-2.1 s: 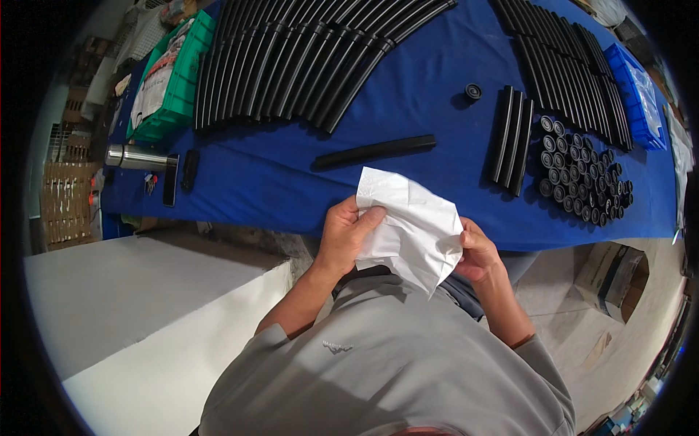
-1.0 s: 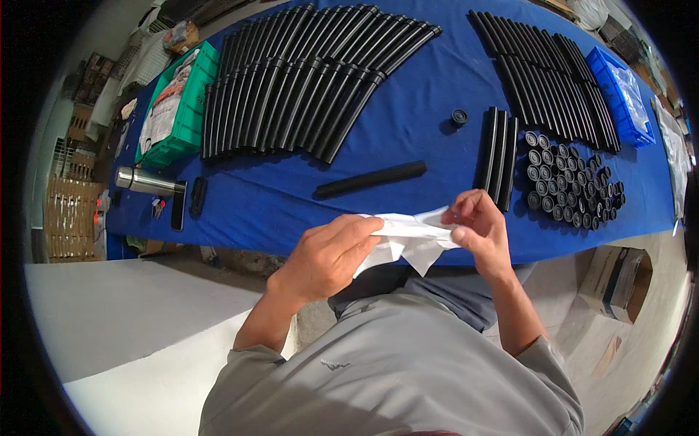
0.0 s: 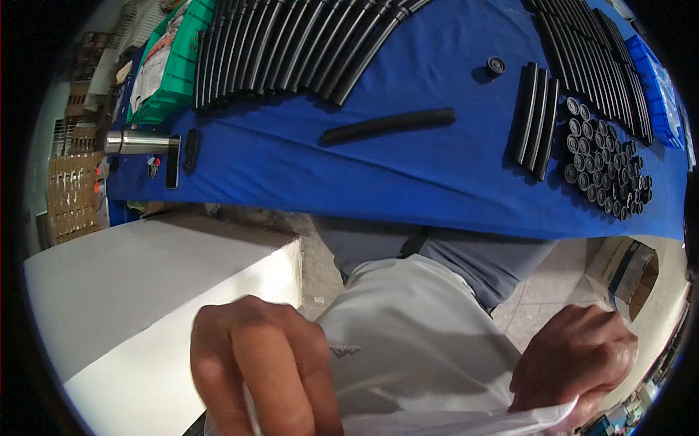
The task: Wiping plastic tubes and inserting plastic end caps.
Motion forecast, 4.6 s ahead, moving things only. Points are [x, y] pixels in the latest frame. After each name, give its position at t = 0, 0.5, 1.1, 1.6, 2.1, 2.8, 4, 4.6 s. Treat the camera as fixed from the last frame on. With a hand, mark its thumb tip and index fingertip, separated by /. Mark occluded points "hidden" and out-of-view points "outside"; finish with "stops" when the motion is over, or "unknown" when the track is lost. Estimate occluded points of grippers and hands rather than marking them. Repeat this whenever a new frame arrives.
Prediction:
white paper tissue: [448, 423] [284, 408] [329, 400] [385, 382] [434, 252] [402, 182] [148, 171] [150, 178]
left hand: outside/[256, 432] outside/[560, 433] outside/[564, 419] [473, 411]/outside [434, 215]/[494, 218] [383, 177]/[386, 168] [161, 180]/[154, 184] [154, 196]/[146, 198]

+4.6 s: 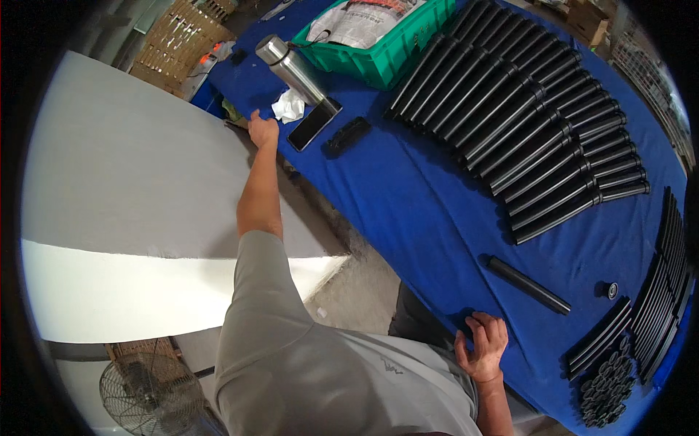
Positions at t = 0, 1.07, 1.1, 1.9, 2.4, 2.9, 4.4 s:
black round end cap: [611, 290] [612, 278] [612, 278] [580, 312] [580, 306] [577, 314] [584, 328]
left hand: [267, 117]/[257, 111] [604, 281]/[617, 270] [606, 284]/[619, 272] [574, 318]/[587, 305] [573, 314]/[587, 301] [568, 318]/[584, 308] [514, 279]/[523, 262]
right hand: [463, 335]/[470, 321] [481, 367]/[487, 367] [486, 369]/[492, 369] [515, 336]/[523, 332] [482, 346]/[486, 343] [458, 352]/[461, 350] [491, 342]/[496, 337]

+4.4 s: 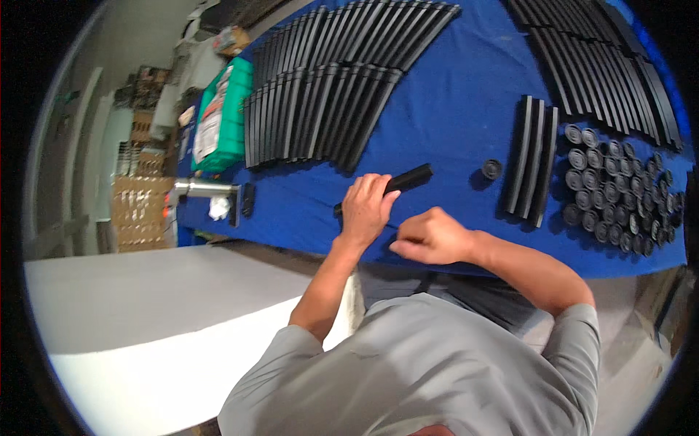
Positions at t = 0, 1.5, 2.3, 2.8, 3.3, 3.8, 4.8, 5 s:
black plastic tube: [387, 186] [359, 221] [389, 216] [400, 228] [407, 232] [409, 232] [409, 228] [410, 207]
left hand: [396, 193]/[388, 176] [353, 225]/[371, 214] [388, 228]/[378, 204] [393, 233]/[403, 237] [377, 106]/[351, 90] [380, 108]/[353, 93] [390, 134]/[388, 121] [406, 229]/[403, 200]
right hand: [399, 254]/[412, 247] [406, 253]/[387, 222] [407, 228]/[388, 212] [408, 232]/[396, 224] [419, 236]/[408, 227] [422, 235]/[414, 225] [416, 231]/[408, 223] [412, 217]/[402, 209]

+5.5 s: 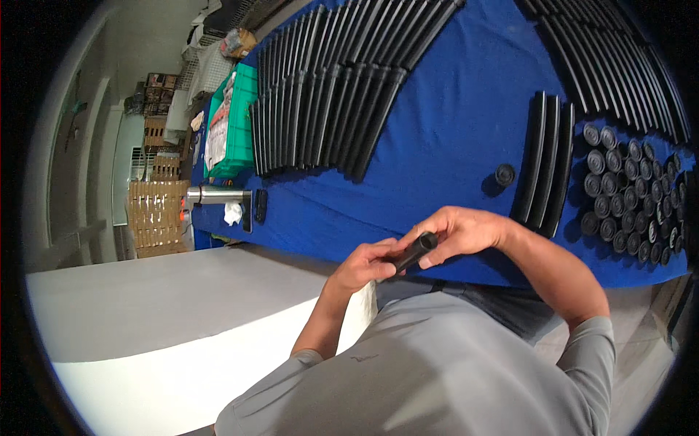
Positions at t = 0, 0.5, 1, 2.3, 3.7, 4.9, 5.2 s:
black plastic tube: [407, 257] [406, 261] [369, 216] [369, 202] [373, 199] [379, 209] [381, 211]
black round end cap: [505, 174] [505, 174] hidden [430, 190] [432, 192] [435, 203] [439, 199]
left hand: [394, 269]/[407, 259] [396, 269]/[413, 264] [351, 220]/[367, 202] [379, 202]/[375, 186] [391, 197]/[392, 186] [367, 214]/[368, 201] [368, 219]/[365, 205]
right hand: [424, 267]/[398, 253] [421, 266]/[399, 255] [488, 187]/[492, 149] [431, 200]/[423, 182] [430, 203]/[425, 183] [423, 220]/[423, 202] [423, 208]/[425, 198]

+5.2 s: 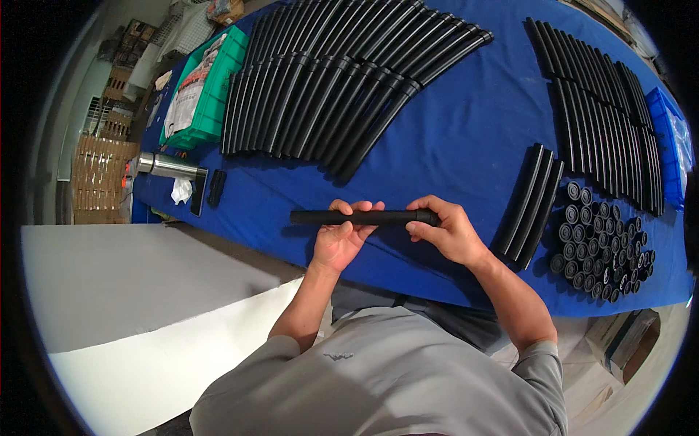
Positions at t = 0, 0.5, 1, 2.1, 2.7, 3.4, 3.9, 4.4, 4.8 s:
black round end cap: [430, 218] [425, 224] [412, 225] [404, 226] [403, 225] [401, 229] [404, 227] stops
left hand: [348, 224]/[347, 209] [347, 220]/[350, 206] [338, 221]/[346, 204] [334, 218]/[337, 201] [333, 217]/[340, 199] [334, 218]/[342, 200] [339, 219]/[340, 201] [339, 222]/[341, 203] [336, 215]/[345, 200]
right hand: [409, 224]/[409, 213] [406, 231]/[407, 212] [399, 235]/[399, 217] [391, 233]/[392, 218] [389, 242]/[389, 224] [391, 237]/[390, 214] [392, 235]/[391, 215] [391, 235]/[392, 217] [393, 234]/[395, 213]

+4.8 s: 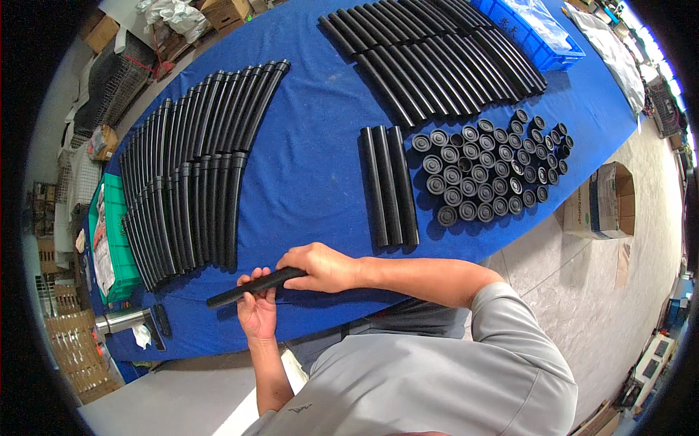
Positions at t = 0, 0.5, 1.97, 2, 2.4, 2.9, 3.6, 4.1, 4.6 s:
black plastic tube: [256, 286] [255, 284] [260, 282] [261, 281] [259, 281] [260, 281] [261, 282] [260, 272] [258, 283]
black round end cap: [298, 272] [297, 275] [306, 270] [306, 267] [305, 266] [306, 265] [309, 261] [308, 251] [304, 260]
left hand: [245, 295]/[245, 280] [238, 293]/[241, 277] [240, 290]/[248, 274] [240, 289]/[248, 274] [246, 288]/[252, 272] [245, 287]/[251, 273] [252, 288]/[253, 275] [271, 286]/[278, 277] [270, 292]/[261, 272]
right hand: [290, 286]/[281, 269] [290, 288]/[281, 271] [296, 284]/[283, 266] [297, 281]/[284, 264] [298, 282]/[289, 262] [298, 282]/[284, 264] [300, 278]/[291, 263] [297, 266]/[288, 251] [295, 274]/[283, 260]

